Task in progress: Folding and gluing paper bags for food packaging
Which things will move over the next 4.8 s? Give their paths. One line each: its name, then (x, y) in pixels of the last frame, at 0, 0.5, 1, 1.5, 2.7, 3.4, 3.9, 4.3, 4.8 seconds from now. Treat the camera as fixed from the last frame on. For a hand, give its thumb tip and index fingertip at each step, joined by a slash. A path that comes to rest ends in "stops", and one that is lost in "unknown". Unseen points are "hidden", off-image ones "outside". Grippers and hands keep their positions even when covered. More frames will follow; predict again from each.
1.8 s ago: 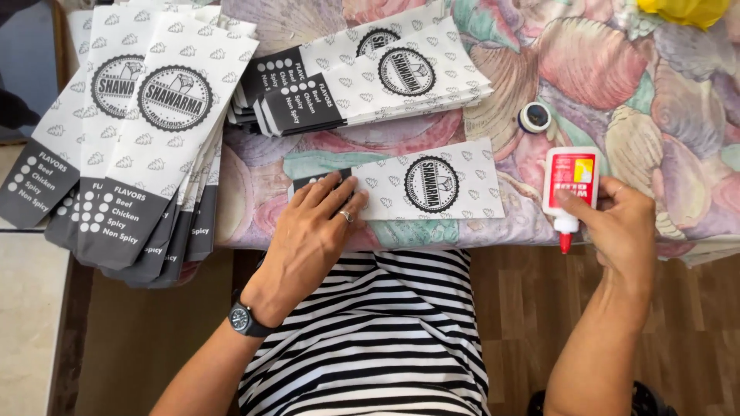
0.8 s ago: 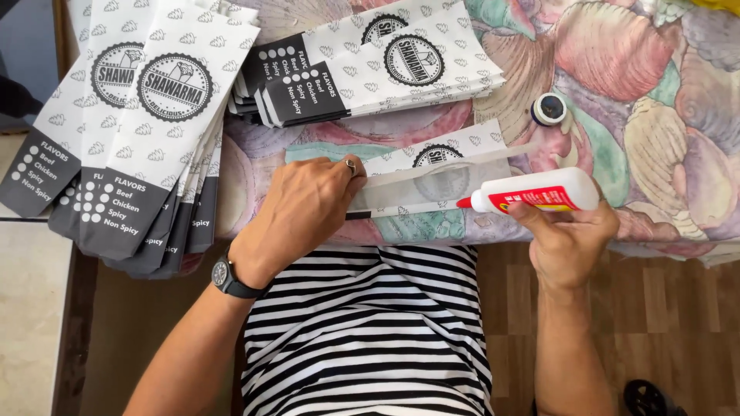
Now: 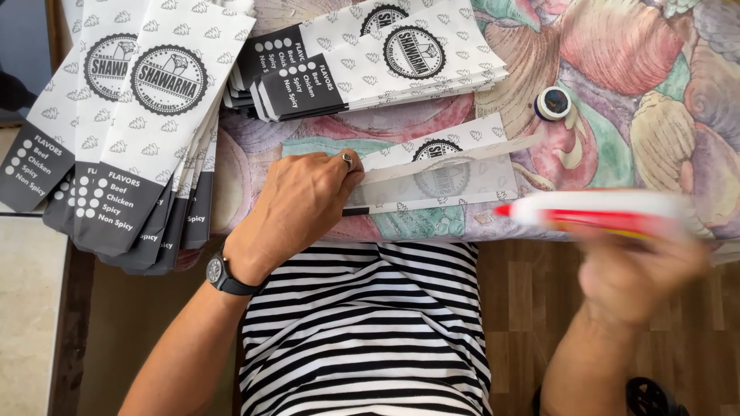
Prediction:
white glue bottle with red nozzle: (595, 213) (545, 189) (600, 187) (490, 194) (606, 196) (573, 169) (561, 163) stops
left hand: (354, 170)/(340, 180) (352, 174)/(338, 183) (354, 170)/(339, 180) (353, 166)/(340, 174) (357, 191)/(343, 204) (362, 212)/(358, 205) (336, 214)/(342, 202) stops
right hand: (571, 215)/(611, 209) (533, 195)/(575, 187) (594, 187)/(661, 159) (484, 196)/(521, 193) (610, 193)/(647, 193) (579, 159)/(646, 122) (547, 194)/(527, 187) (490, 196)/(484, 194) (500, 187)/(488, 192)

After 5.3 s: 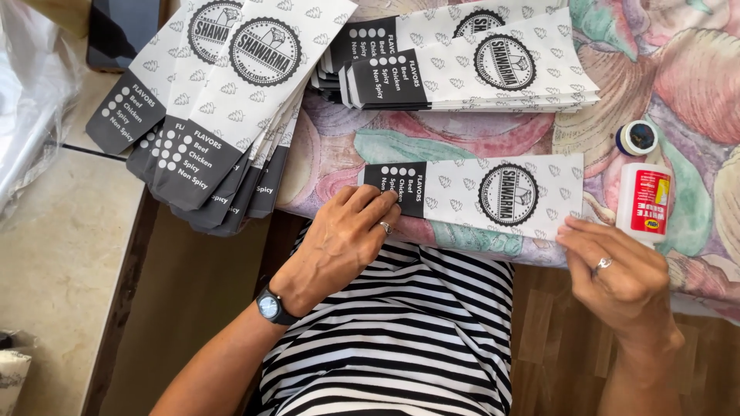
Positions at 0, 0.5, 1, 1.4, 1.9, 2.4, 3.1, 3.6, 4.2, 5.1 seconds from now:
printed shawarma paper bag: (472, 194) (470, 200) (470, 203) (473, 204) (478, 201) (477, 199) (474, 208) (486, 209) (507, 208) (432, 109)
left hand: (384, 213)/(393, 208) (389, 226)/(396, 224) (391, 226)/(398, 225) (400, 237)/(419, 224) (395, 231)/(422, 217) (439, 230)/(412, 215) (416, 224)/(387, 165) (419, 226)/(393, 169) (448, 242)/(466, 214) (344, 130)/(319, 77)
right hand: (574, 230)/(561, 237) (488, 236)/(482, 241) (483, 232)/(480, 240) (448, 250)/(447, 230) (563, 262)/(580, 260) (477, 221)/(505, 160) (513, 236)/(600, 154) (497, 267)/(586, 171) (666, 298)/outside (668, 302)/(677, 298)

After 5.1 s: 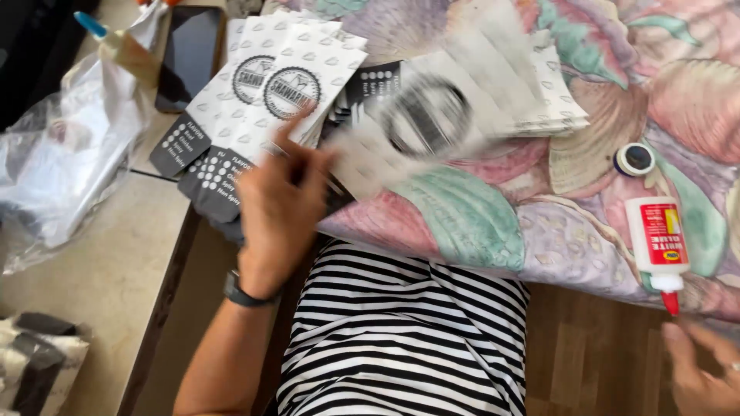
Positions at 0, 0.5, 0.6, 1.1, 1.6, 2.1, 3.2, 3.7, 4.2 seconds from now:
white glue bottle with red nozzle: (659, 244) (659, 244) (659, 244) (659, 244) (659, 244) (659, 244) (699, 266) (714, 280) outside
printed shawarma paper bag: (399, 133) (254, 101) (249, 105) stops
printed shawarma paper bag: (453, 100) (453, 100) (453, 100) (455, 166) (448, 207) (446, 206) (456, 207) (460, 211) (462, 210)
left hand: (333, 153)/(310, 111) (248, 117)/(207, 78) (313, 107)/(308, 92) (404, 197)/(422, 178) (379, 225)/(397, 215) (384, 224)/(395, 218) (432, 233)/(431, 216) (455, 239)/(453, 221) (455, 226)/(432, 243)
right hand: (676, 323)/(685, 319) (642, 255)/(653, 258) (579, 245)/(594, 235) (553, 265)/(570, 266) (515, 248)/(516, 245) (553, 245)/(556, 232) (697, 276)/(723, 255) (712, 292)/outside outside

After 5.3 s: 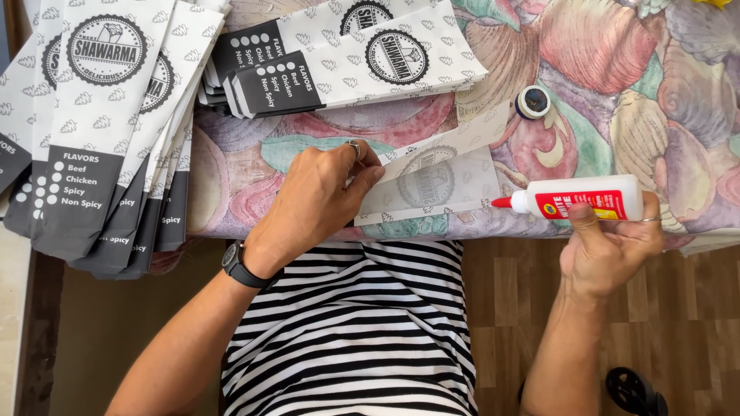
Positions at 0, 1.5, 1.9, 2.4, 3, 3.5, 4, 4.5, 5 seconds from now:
white glue bottle with red nozzle: (573, 200) (574, 168) stops
printed shawarma paper bag: (399, 179) (389, 168) (389, 161) (383, 169) (386, 168) (391, 167) (385, 168) (389, 168) (383, 170)
left hand: (377, 169)/(367, 181) (397, 206)/(394, 182) (314, 206)/(330, 190) (303, 204)/(318, 186) (308, 204)/(321, 189) (317, 208)/(343, 188) (314, 202)/(334, 190) (381, 164)/(382, 163) (310, 175)/(286, 147)
right hand: (576, 201)/(615, 198) (594, 161)/(628, 142) (467, 185)/(458, 183) (461, 200)/(450, 200) (462, 198)/(458, 196) (463, 191)/(458, 191) (404, 201)/(414, 140) stops

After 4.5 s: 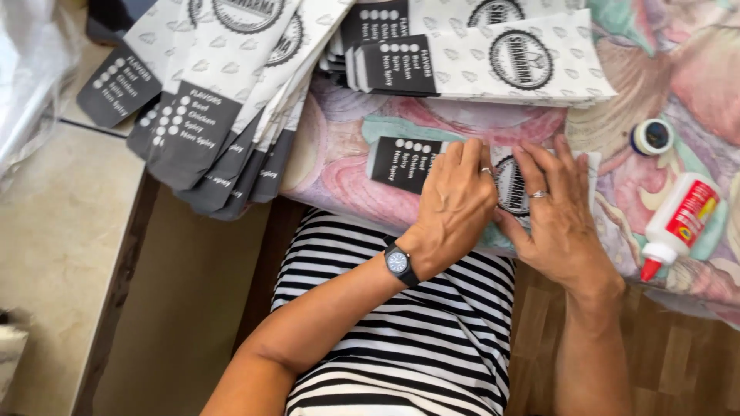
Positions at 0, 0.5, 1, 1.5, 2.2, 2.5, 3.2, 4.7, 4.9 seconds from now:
white glue bottle with red nozzle: (680, 220) (680, 220) (680, 220) (680, 220) (680, 220) (680, 220) (680, 220) outside (650, 235)
printed shawarma paper bag: (483, 176) (482, 177) (489, 183) (487, 182) (466, 228) (278, 73) (239, 90) stops
printed shawarma paper bag: (480, 62) (480, 62) (480, 62) (480, 62) (480, 62) (481, 67) (492, 108) (497, 179) (501, 173)
left hand: (474, 170)/(476, 169) (404, 165)/(388, 133) (422, 192)/(389, 140) (423, 193)/(390, 137) (447, 233)/(478, 205) (232, 75)/(195, 33) (388, 114)/(383, 91) (446, 193)/(443, 187) (440, 165)/(425, 170)
right hand: (497, 213)/(517, 150) (495, 210)/(519, 148) (497, 238)/(528, 141) (466, 276)/(519, 193) (597, 137)/(607, 111) (521, 110)/(521, 87) (538, 134)/(513, 121) (723, 279)/outside (626, 243)/(658, 234)

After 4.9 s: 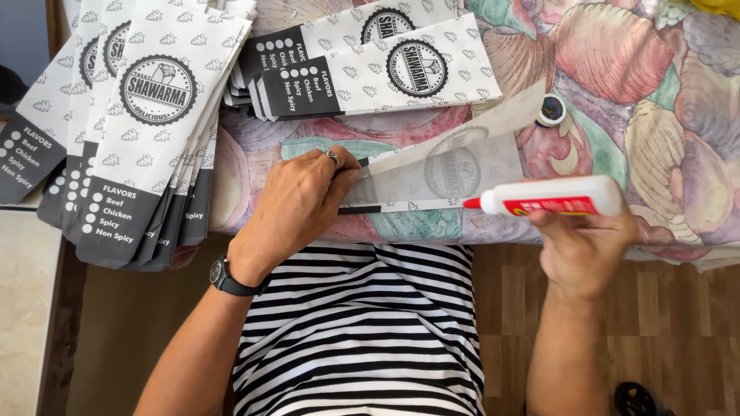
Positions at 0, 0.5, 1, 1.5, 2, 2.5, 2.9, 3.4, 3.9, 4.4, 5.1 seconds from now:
white glue bottle with red nozzle: (550, 199) (584, 195) (535, 196) (390, 195) (599, 175) (585, 173) stops
left hand: (354, 173)/(341, 180) (351, 172)/(343, 179) (351, 170)/(341, 176) (345, 163)/(346, 171) (371, 220)/(367, 201) (332, 210)/(343, 198) (336, 212)/(341, 201) (336, 212)/(350, 203) (346, 210)/(357, 214) (385, 187)/(395, 173) (344, 204)/(311, 166)
right hand: (536, 209)/(562, 195) (575, 197)/(619, 176) (527, 198)/(553, 191) (382, 211)/(407, 185) (593, 168)/(611, 174) (495, 198)/(492, 197) (495, 194)/(492, 197) (495, 195)/(490, 195) (426, 195)/(422, 189) (427, 207)/(429, 148) (377, 252)/(385, 159)

